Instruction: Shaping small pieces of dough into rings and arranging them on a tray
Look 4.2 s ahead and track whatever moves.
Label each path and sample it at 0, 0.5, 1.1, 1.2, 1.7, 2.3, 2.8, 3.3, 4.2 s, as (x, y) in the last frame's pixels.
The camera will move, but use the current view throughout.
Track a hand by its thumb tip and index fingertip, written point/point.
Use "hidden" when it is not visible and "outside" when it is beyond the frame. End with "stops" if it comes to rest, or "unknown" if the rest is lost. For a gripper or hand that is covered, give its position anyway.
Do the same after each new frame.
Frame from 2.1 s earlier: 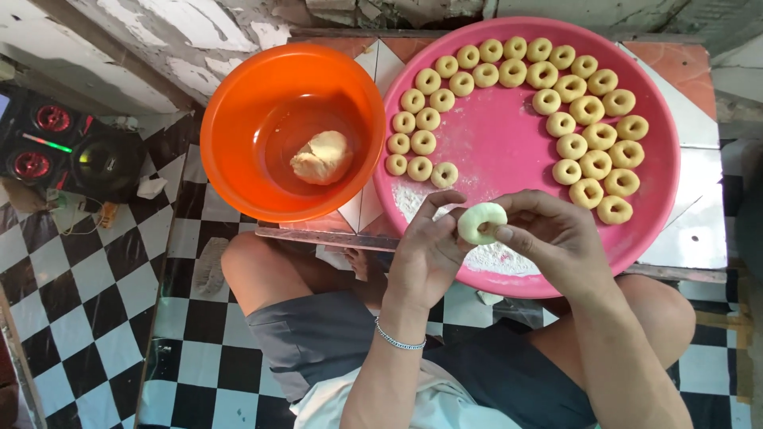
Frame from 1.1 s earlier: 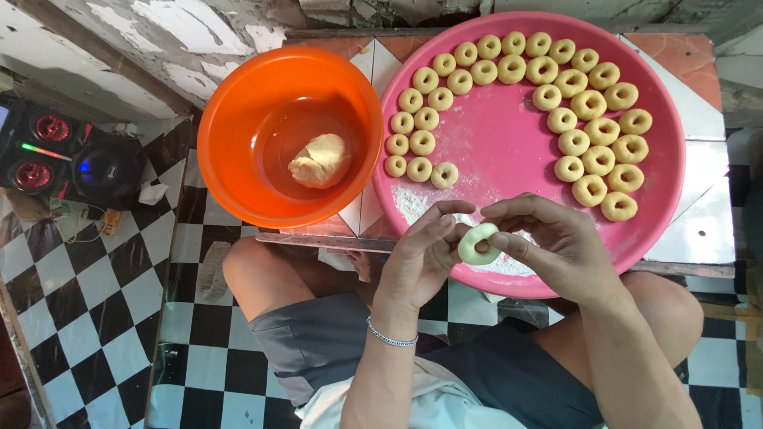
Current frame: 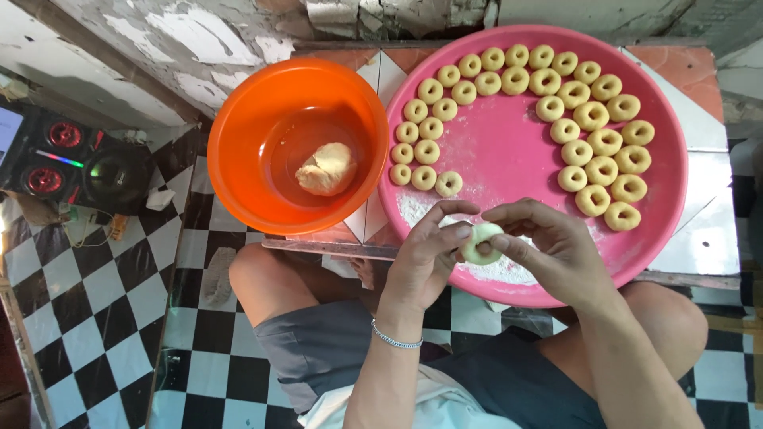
pale dough ring: (482, 243) (477, 246) (470, 241) (469, 239) (451, 233) (474, 255) (472, 243) (482, 262) (476, 257)
left hand: (470, 230)/(477, 201) (464, 230)/(471, 199) (458, 223)/(457, 203) (454, 221)/(454, 201) (431, 216)/(436, 197) (458, 228)/(464, 210) (453, 231)/(455, 202) (457, 248)/(462, 210) (457, 238)/(466, 211)
right hand: (491, 244)/(485, 215) (487, 250)/(477, 222) (478, 242)/(467, 217) (478, 241)/(466, 216) (469, 267)/(458, 225) (487, 249)/(470, 226) (481, 258)/(471, 217) (498, 269)/(483, 238) (489, 257)/(477, 232)

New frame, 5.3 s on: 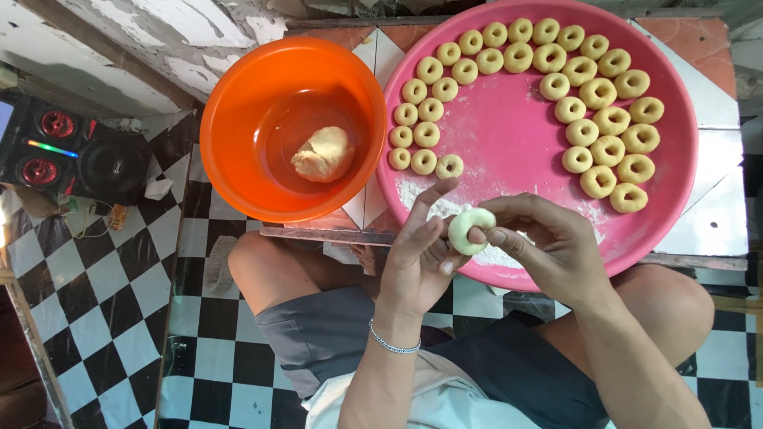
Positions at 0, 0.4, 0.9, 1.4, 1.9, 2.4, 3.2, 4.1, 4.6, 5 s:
pale dough ring: (471, 231) (471, 238) (472, 237) (474, 237) (480, 236) (475, 238) (467, 235) (468, 242) (456, 236) (453, 236)
left hand: (437, 220)/(450, 179) (443, 227)/(450, 183) (439, 220)/(454, 193) (455, 229)/(465, 201) (458, 230)/(470, 194) (449, 222)/(471, 189) (445, 217)/(461, 198) (442, 218)/(459, 199) (436, 212)/(451, 197) (444, 229)/(439, 195)
right hand: (489, 233)/(483, 206) (485, 242)/(481, 212) (487, 241)/(486, 210) (491, 234)/(478, 211) (489, 228)/(475, 207) (488, 232)/(475, 211) (485, 236)/(474, 217) (490, 237)/(478, 213) (474, 232)/(463, 208) (461, 224)/(450, 207)

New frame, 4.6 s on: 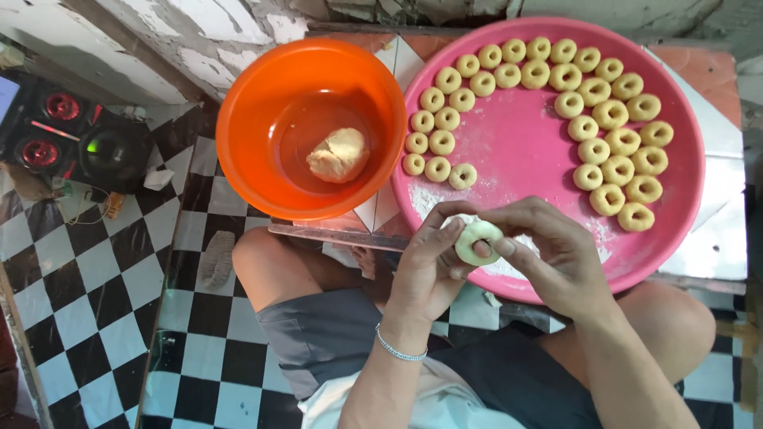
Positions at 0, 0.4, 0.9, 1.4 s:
pale dough ring: (478, 242) (474, 242) (467, 249) (457, 241)
left hand: (458, 217)/(472, 203) (465, 234)/(460, 201) (444, 227)/(461, 202) (433, 218)/(447, 194)
right hand: (497, 238)/(488, 214) (485, 229)/(475, 212) (486, 238)/(477, 214) (472, 240)/(460, 214)

